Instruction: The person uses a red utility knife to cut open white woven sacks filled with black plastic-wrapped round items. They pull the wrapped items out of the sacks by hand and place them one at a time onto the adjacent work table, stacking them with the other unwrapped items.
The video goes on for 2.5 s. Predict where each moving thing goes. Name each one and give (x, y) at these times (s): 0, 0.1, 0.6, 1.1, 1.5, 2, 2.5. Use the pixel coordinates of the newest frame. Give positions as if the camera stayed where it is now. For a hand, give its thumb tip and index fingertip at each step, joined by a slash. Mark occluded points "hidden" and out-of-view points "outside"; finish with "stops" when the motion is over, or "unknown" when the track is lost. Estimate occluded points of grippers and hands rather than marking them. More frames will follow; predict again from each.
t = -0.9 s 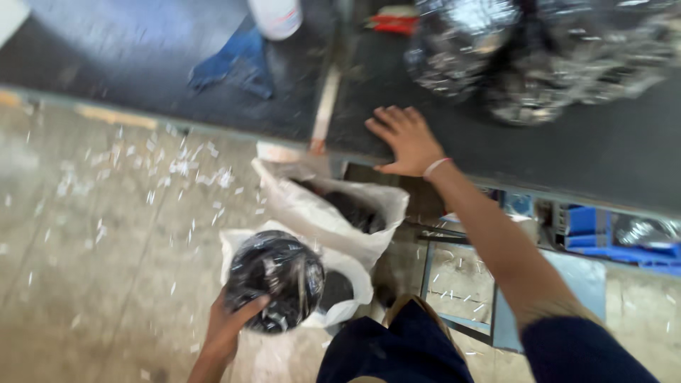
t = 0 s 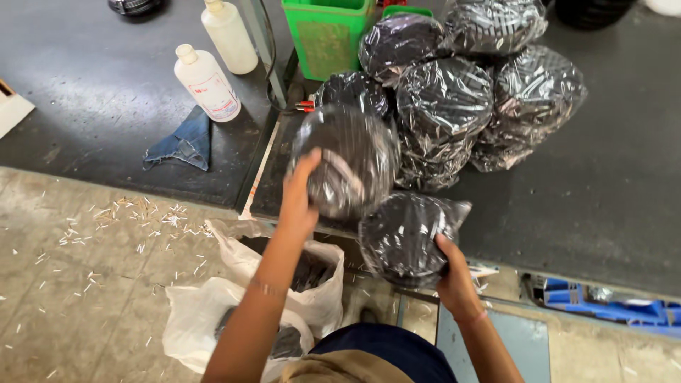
black round item in clear plastic wrap: (345, 161) (341, 117) (346, 96) (354, 95) (354, 95) hidden hidden
black round item in clear plastic wrap: (409, 238) (421, 240) (449, 201) (400, 23) (406, 34) hidden hidden
left hand: (314, 161)/(322, 156) (317, 114)/(320, 111) (324, 92)/(301, 88) (321, 84)/(310, 85) (312, 87)/(300, 93) (220, 195)/(214, 189) (249, 295)/(250, 298)
right hand: (440, 239)/(423, 235) (454, 241)/(436, 235) (497, 188)/(475, 182) outside/(431, 1) (445, 15)/(470, 14) (355, 198)/(359, 189) unknown

